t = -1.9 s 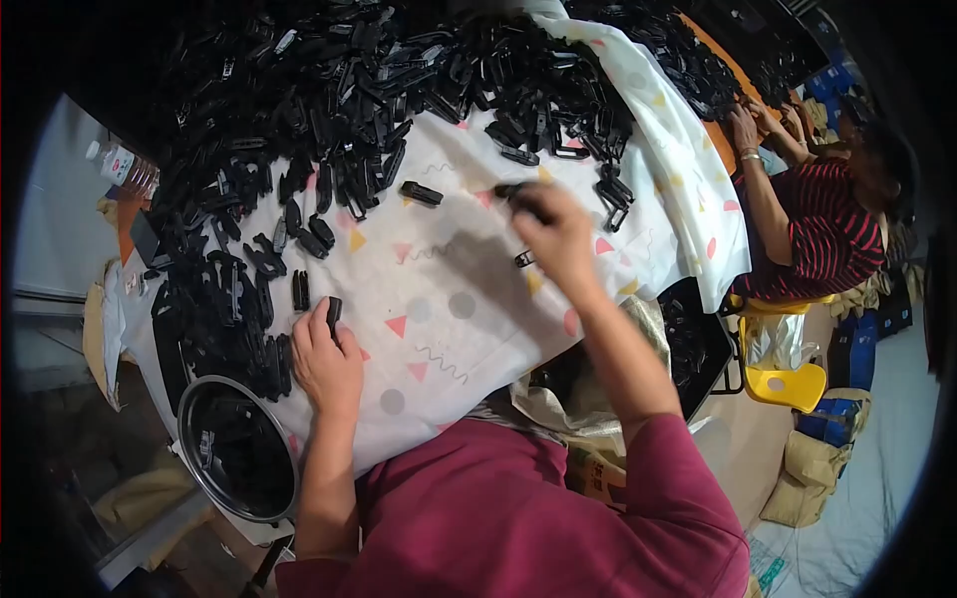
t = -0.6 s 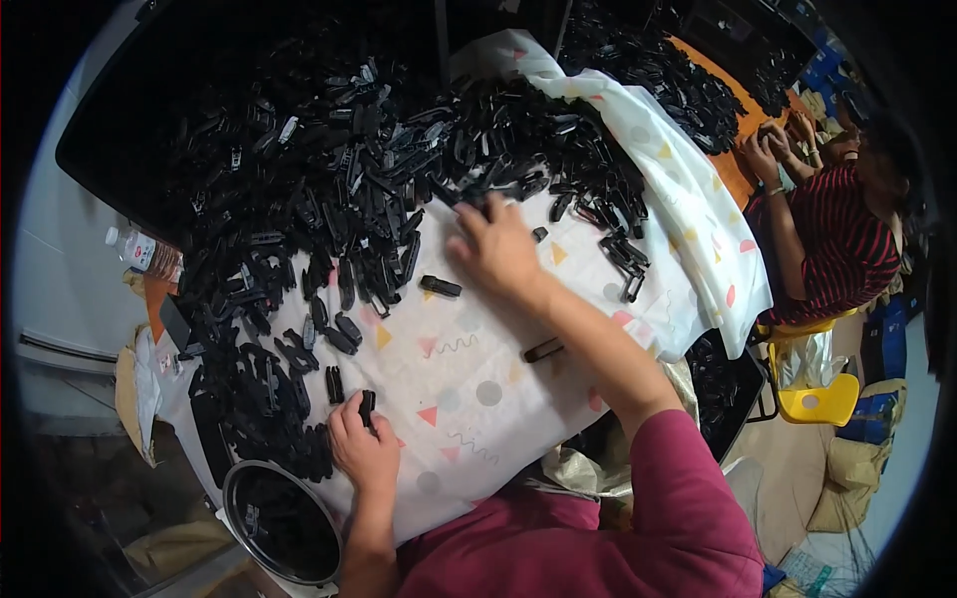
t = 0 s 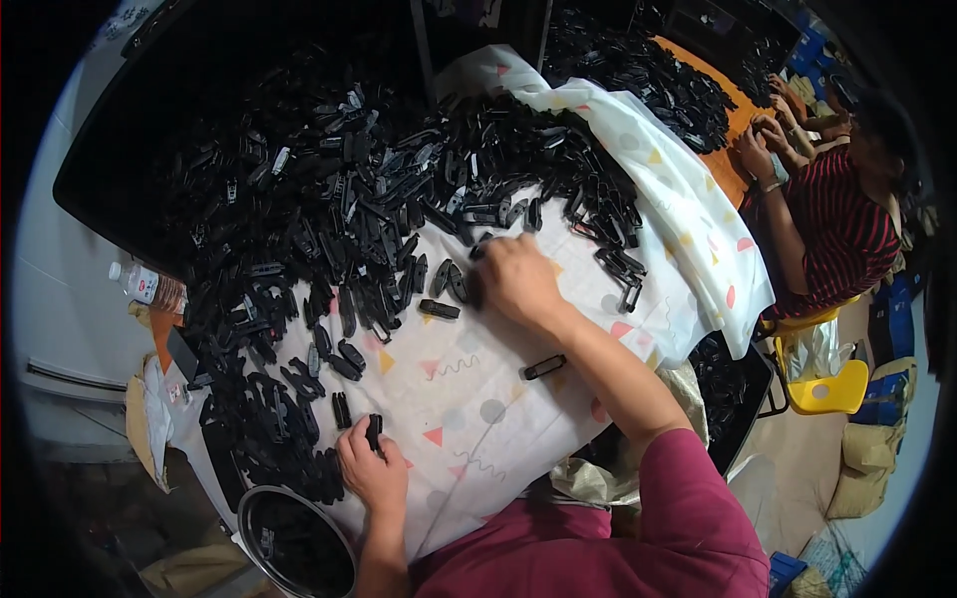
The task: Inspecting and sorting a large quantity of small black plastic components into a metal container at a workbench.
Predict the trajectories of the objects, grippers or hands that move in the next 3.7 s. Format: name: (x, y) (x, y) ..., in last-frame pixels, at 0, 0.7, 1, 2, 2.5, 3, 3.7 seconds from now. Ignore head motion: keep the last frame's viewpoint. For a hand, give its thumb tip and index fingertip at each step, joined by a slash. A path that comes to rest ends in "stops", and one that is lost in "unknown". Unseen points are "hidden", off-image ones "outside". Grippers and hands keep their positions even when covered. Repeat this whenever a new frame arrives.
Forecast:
right hand: (492, 259)/(493, 246) (454, 241)/(461, 233) (471, 188)/(482, 172) (404, 222)/(417, 186) (420, 206)/(432, 203) (422, 152)/(421, 143) (339, 204)/(347, 185)

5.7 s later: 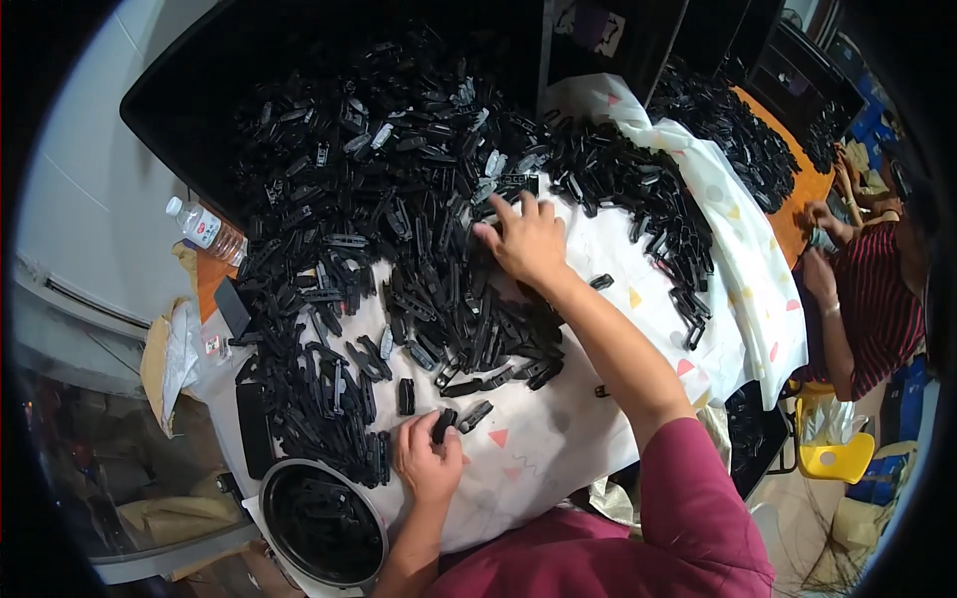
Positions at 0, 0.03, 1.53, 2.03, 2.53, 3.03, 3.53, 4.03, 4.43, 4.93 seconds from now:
black plastic clip: (443, 425) (445, 423) (420, 426) (419, 424) (427, 421) (434, 422) (428, 418) (428, 420) hidden hidden
left hand: (449, 433)/(435, 418) (451, 431)/(436, 417) (428, 421)/(409, 406) (428, 419)/(409, 404) (439, 419)/(417, 405) (444, 419)/(423, 404) (437, 420)/(418, 405) (439, 418)/(420, 405) (428, 423)/(407, 408) (434, 419)/(418, 407)
right hand: (480, 240)/(495, 217) (482, 237)/(499, 209) (537, 291)/(543, 261) (438, 295)/(420, 279) (431, 293)/(427, 279) (432, 257)/(438, 239) (559, 179)/(560, 176) (553, 164)/(547, 148) (437, 356)/(427, 335) (421, 228)/(423, 219)

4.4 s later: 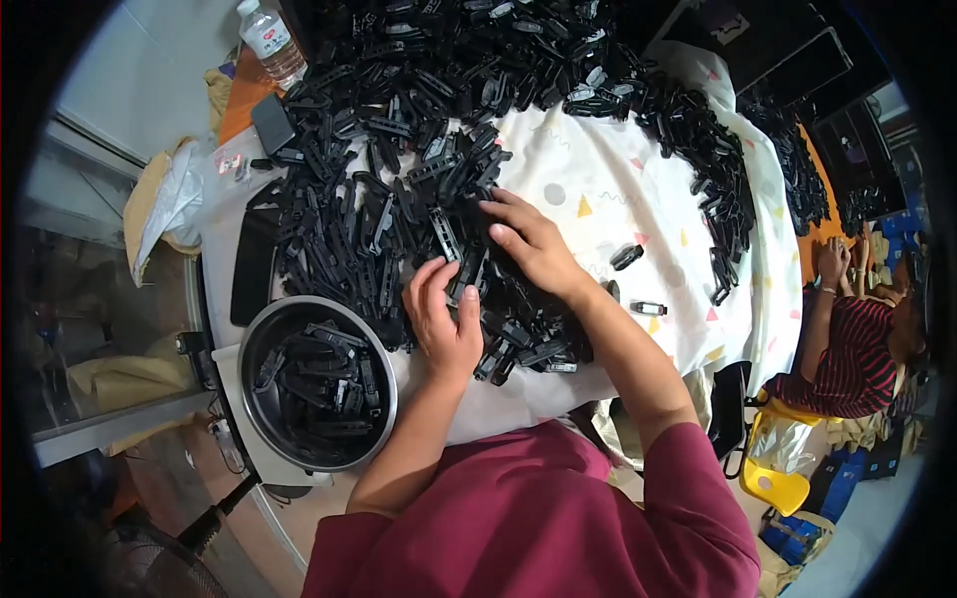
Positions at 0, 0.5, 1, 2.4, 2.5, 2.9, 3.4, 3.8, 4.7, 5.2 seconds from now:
black plastic clip: (628, 257) (628, 257) (628, 257) (628, 257) (628, 257) (628, 257) (628, 257) (628, 257) (628, 257) (652, 282)
left hand: (472, 290)/(455, 266) (479, 287)/(466, 269) (483, 291)/(473, 273) (492, 291)/(482, 272) (491, 292)/(480, 273) (493, 289)/(481, 268) (500, 289)/(483, 266) (501, 287)/(486, 264) (508, 367)/(489, 335) (544, 357)/(537, 348)
right hand: (500, 223)/(492, 201) (508, 104)/(512, 97) (525, 90)/(507, 81) (407, 167)/(414, 141) (408, 183)/(411, 159) (446, 95)/(455, 85) (324, 117)/(330, 101) (353, 89)/(360, 70) (486, 273)/(471, 237) (647, 281)/(661, 246)

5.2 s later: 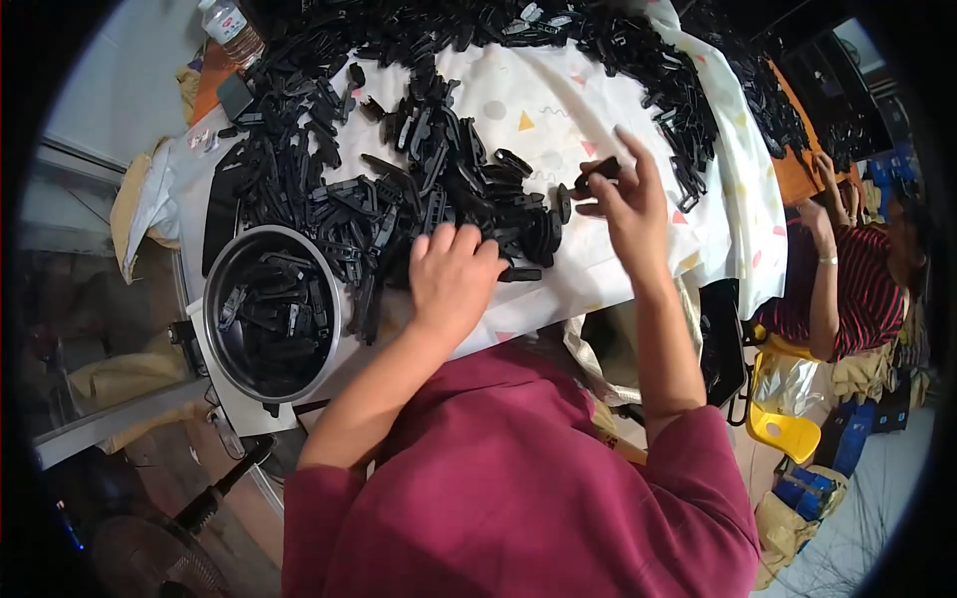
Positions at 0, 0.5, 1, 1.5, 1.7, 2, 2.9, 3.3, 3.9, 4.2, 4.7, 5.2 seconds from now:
black plastic clip: (598, 172) (608, 239) (518, 248) (490, 291) (473, 315) (397, 290) hidden hidden hidden hidden hidden hidden
black plastic clip piece: hidden hidden hidden hidden (534, 273) (515, 274) (513, 261) (481, 331) hidden hidden hidden hidden
black plastic clip piece: hidden hidden hidden hidden hidden hidden hidden hidden hidden hidden (534, 221) (487, 267)
left hand: (499, 268)/(490, 257) (516, 224)/(512, 213) (473, 253)/(504, 205) (502, 314)/(490, 268) (474, 337)/(468, 276) (420, 289)/(410, 270) (500, 266)/(494, 252) (483, 348)/(475, 313) (419, 260)/(426, 245) (475, 239)/(483, 234) (438, 244)/(432, 232) (460, 246)/(470, 240)
right hand: (597, 176)/(607, 142) (614, 249)/(614, 237) (527, 272)/(534, 246) (503, 308)/(519, 262) (482, 347)/(498, 309) (523, 297)/(524, 270) (523, 285)/(523, 267) (500, 340)/(500, 304) (491, 258)/(487, 241) (576, 258)/(572, 235) (543, 228)/(544, 206) (513, 286)/(510, 261)

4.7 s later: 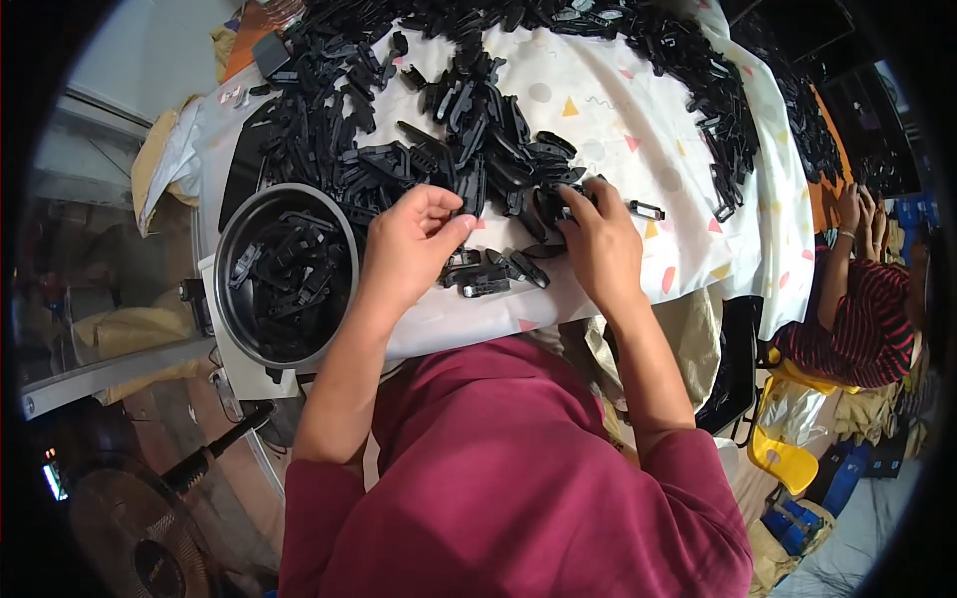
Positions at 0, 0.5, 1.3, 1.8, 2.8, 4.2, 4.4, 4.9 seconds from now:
black plastic clip piece: (565, 209) (515, 249) (516, 263) hidden hidden hidden hidden hidden
black plastic clip piece: hidden hidden hidden hidden hidden (571, 255) (611, 252) (630, 218)
left hand: (464, 222)/(460, 209) (489, 225)/(500, 220) (519, 298)/(511, 245) (483, 199)/(497, 183) (576, 179)/(568, 172) (555, 188)/(570, 183) (550, 198)/(555, 202) (608, 209)/(602, 202)
right hand: (574, 217)/(577, 195) (541, 272)/(541, 244) (541, 269)/(555, 243) (538, 286)/(547, 264) (629, 237)/(627, 228) (572, 268)/(587, 254) (596, 256)/(615, 260) (632, 241)/(655, 225)

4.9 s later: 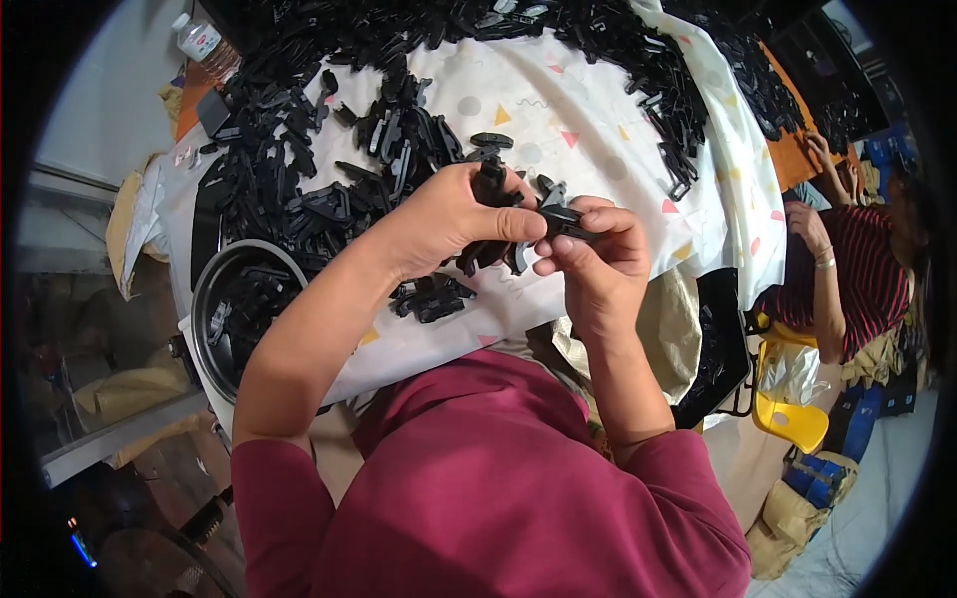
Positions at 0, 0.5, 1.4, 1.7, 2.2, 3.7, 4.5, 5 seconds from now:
black plastic clip piece: (562, 220) (534, 235) (230, 323) hidden hidden hidden hidden hidden
black plastic clip piece: hidden hidden (553, 233) (521, 223) (465, 269) hidden hidden hidden
handful of black plastic clips: hidden hidden hidden hidden hidden (491, 139) (500, 214) (506, 217)
left hand: (535, 217)/(532, 210) (517, 275)/(511, 233) (241, 325)/(215, 306) (414, 248)/(406, 232) (441, 239)/(458, 233) (433, 261)/(418, 239) (406, 264)/(388, 247) (452, 234)/(424, 203)
right hand: (568, 243)/(589, 223) (531, 275)/(549, 259) (545, 239)/(554, 223) (530, 221)/(531, 203) (496, 275)/(494, 254) (471, 151)/(488, 147) (549, 160)/(481, 178) (565, 171)/(494, 179)

